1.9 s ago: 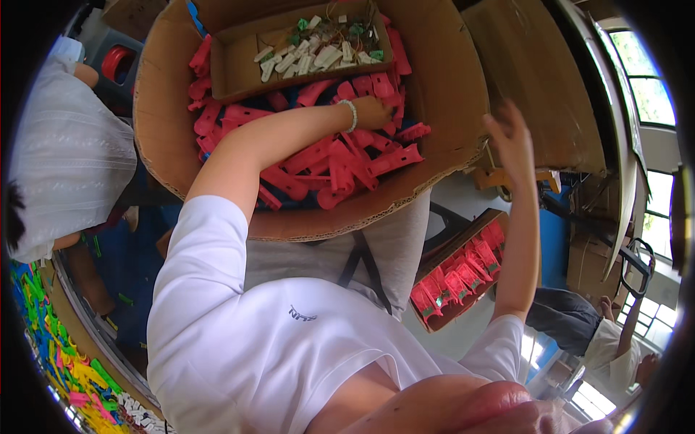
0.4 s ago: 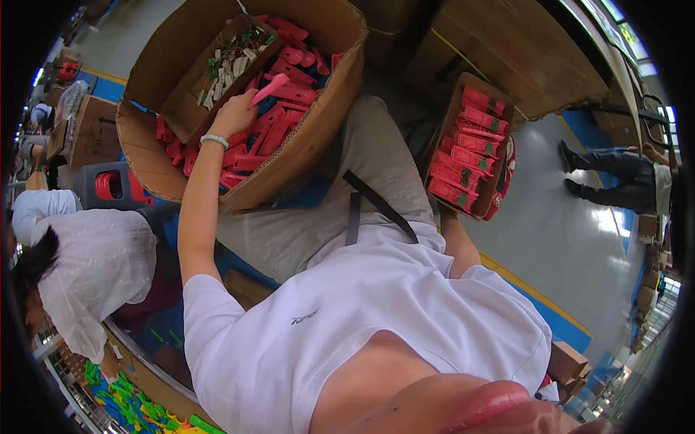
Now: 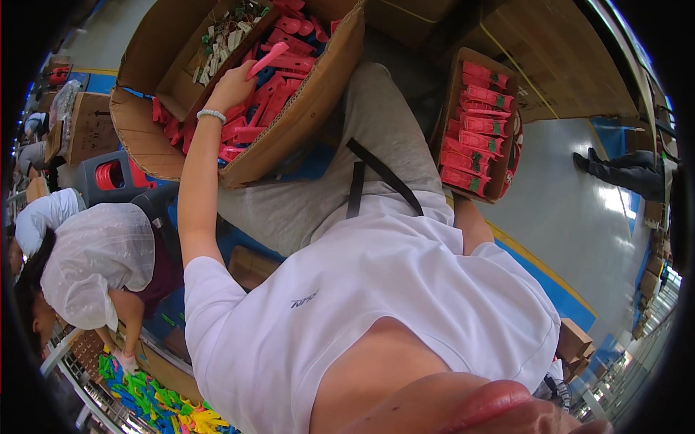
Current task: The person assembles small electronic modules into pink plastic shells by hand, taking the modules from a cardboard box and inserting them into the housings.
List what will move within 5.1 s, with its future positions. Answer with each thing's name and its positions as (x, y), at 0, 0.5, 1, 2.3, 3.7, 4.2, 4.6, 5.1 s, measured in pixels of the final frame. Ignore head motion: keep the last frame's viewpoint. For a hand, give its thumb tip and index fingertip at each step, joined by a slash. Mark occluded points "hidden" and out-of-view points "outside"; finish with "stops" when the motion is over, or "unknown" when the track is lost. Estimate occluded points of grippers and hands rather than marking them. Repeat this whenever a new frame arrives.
pink plastic shell: (267, 59) (262, 59) (186, 56) (173, 69) (168, 88) (171, 76) (165, 77) (170, 62)
green circuit board module with wires and white part: hidden hidden hidden (220, 16) (189, 6) outside (190, 16) (190, 62)
left hand: (255, 79)/(255, 64) (256, 79)/(255, 63) (153, 45)/(177, 34) (154, 72)/(166, 65) (151, 90)/(163, 80) (156, 83)/(168, 72) (154, 83)/(167, 69) (162, 72)/(166, 62)
right hand: (473, 163)/(468, 168) (499, 216)/(497, 221) (572, 99)/(576, 100) (216, 14)/(212, 9) outside outside (191, 12)/(183, 9) (192, 54)/(185, 55)

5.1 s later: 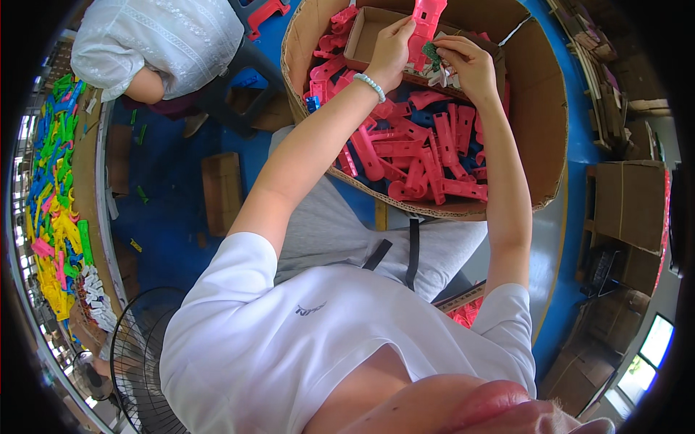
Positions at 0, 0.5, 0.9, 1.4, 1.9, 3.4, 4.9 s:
pink plastic shell: (425, 26) (425, 41) (427, 29) (401, 42) (405, 47) (434, 34) (400, 29)
green circuit board module with wires and white part: (431, 51) (448, 40) (454, 31) (467, 33) (450, 50) (429, 43) (399, 28)
left hand: (412, 21)/(423, 19) (419, 28)/(430, 25) (442, 36)/(435, 13) (402, 15)/(406, 14) (398, 8)/(407, 8) (425, 24)/(429, 10) (389, 16)/(394, 2)
right hand: (442, 51)/(439, 42) (454, 44)/(451, 38) (466, 41)/(458, 36) (479, 38)/(478, 32) (461, 49)/(456, 41) (441, 39)/(442, 34) (434, 64)/(431, 54)

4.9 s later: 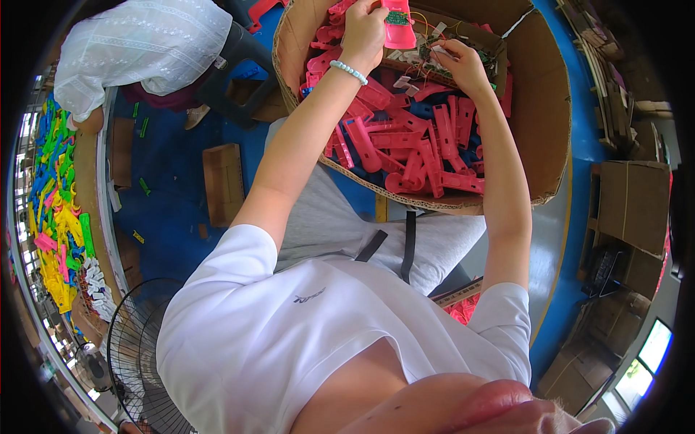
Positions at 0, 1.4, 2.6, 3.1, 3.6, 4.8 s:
pink plastic shell: (397, 20) (413, 15) (402, 9) (409, 8) (417, 6) (428, 17)
green circuit board module with wires and white part: (397, 18) (407, 26) (397, 23) (402, 25) (405, 29) (414, 37)
left hand: (387, 6)/outside (432, 30)/(422, 7) (425, 22)/outside (432, 25)/(421, 2) (433, 29)/(430, 5) (442, 45)/(437, 19)
right hand: (434, 55)/(431, 44) (453, 41)/(448, 27) (449, 44)/(446, 27) (458, 41)/(454, 25) (455, 40)/(453, 26) (468, 37)/(466, 25)

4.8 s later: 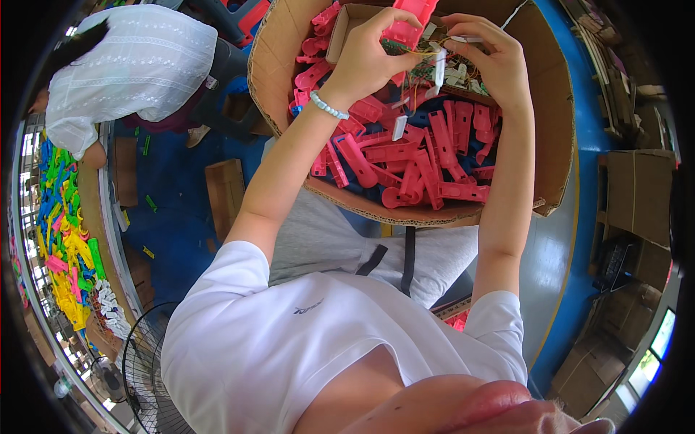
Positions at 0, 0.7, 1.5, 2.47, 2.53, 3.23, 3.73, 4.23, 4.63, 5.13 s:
pink plastic shell: (408, 24) (402, 27) (431, 51) (439, 58) (439, 54) (434, 38) (458, 48) (542, 355) (488, 350) (488, 314)
green circuit board module with wires and white part: (395, 48) (403, 47) (425, 67) (428, 77) (428, 73) (418, 62) (525, 251) (543, 352) (479, 349) hidden
left hand: (427, 54)/(418, 25) (412, 32)/outside (428, 40)/(439, 27) (435, 47)/(449, 33) (431, 43)/(447, 33) (419, 33)/(421, 24) (442, 55)/(432, 29) (473, 93)/(483, 70) (458, 113)/(470, 99) (438, 124)/(449, 121)
right hand: (456, 41)/(453, 28) (480, 21)/(473, 3) (479, 15)/(475, 7) (472, 17)/(466, 10) (473, 16)/(464, 8) (454, 34)/(446, 15) (462, 47)/(462, 38) (569, 363)/(584, 366) (501, 355)/(510, 357) (499, 320)/(500, 315)

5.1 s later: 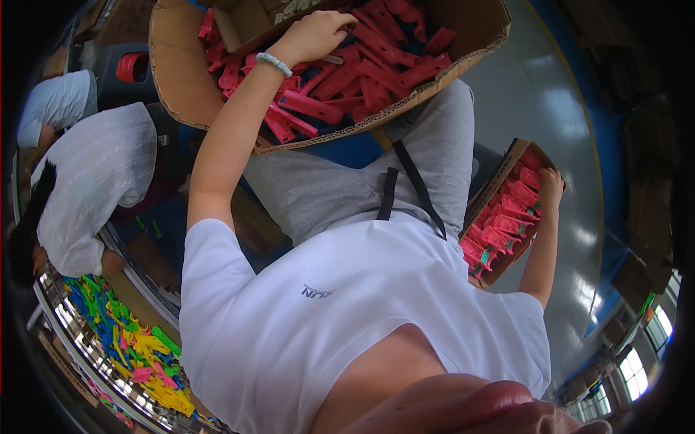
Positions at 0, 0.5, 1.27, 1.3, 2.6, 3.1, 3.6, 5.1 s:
green circuit board module with wires and white part: hidden hidden (294, 11) (283, 7) (323, 6) outside (377, 35) outside
left hand: (344, 30)/(353, 22) (333, 45)/(334, 34) outside outside outside outside outside (258, 7)/(262, 4)
right hand: (543, 176)/(541, 170) (544, 140)/(546, 132) (328, 7)/outside (313, 10)/outside outside outside (375, 11)/(364, 8) outside

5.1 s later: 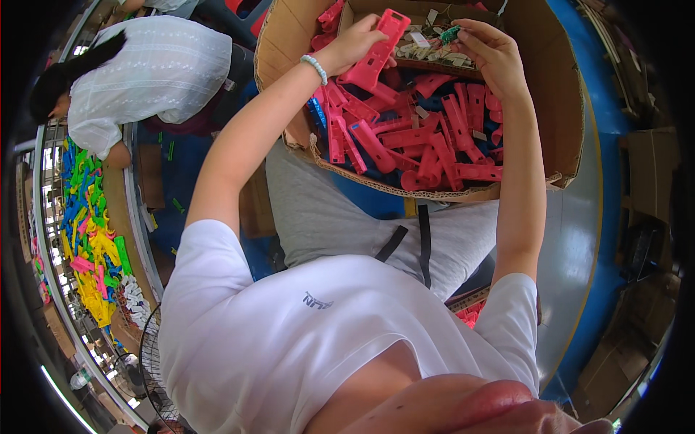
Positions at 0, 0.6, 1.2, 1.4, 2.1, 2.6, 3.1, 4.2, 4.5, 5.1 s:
pink plastic shell: (377, 50) (407, 28) (425, 30) (430, 30) (439, 28) (427, 23) (434, 26) (414, 16) (430, 47) (440, 46)
green circuit board module with wires and white part: (450, 35) (440, 43) (426, 47) (429, 42) (433, 40) (429, 34) (432, 38) (425, 31) (427, 58) (434, 61)
left hand: (388, 35)/(392, 34) outside (422, 12)/(426, 2) (422, 13)/(428, 4) (429, 29)/(439, 20) (418, 20)/(424, 14) (423, 24)/(431, 18) (417, 15)/outside (424, 28)/(442, 37) (431, 28)/(453, 41)
right hand: (466, 34)/(456, 21) (449, 34)/(440, 27) (433, 46)/(430, 38) (436, 41)/(436, 33) (441, 40)/(443, 32) (447, 34)/(448, 29) (448, 34)/(448, 32) (461, 46)/(463, 40) (483, 26)/(483, 17) (476, 24)/(475, 9)

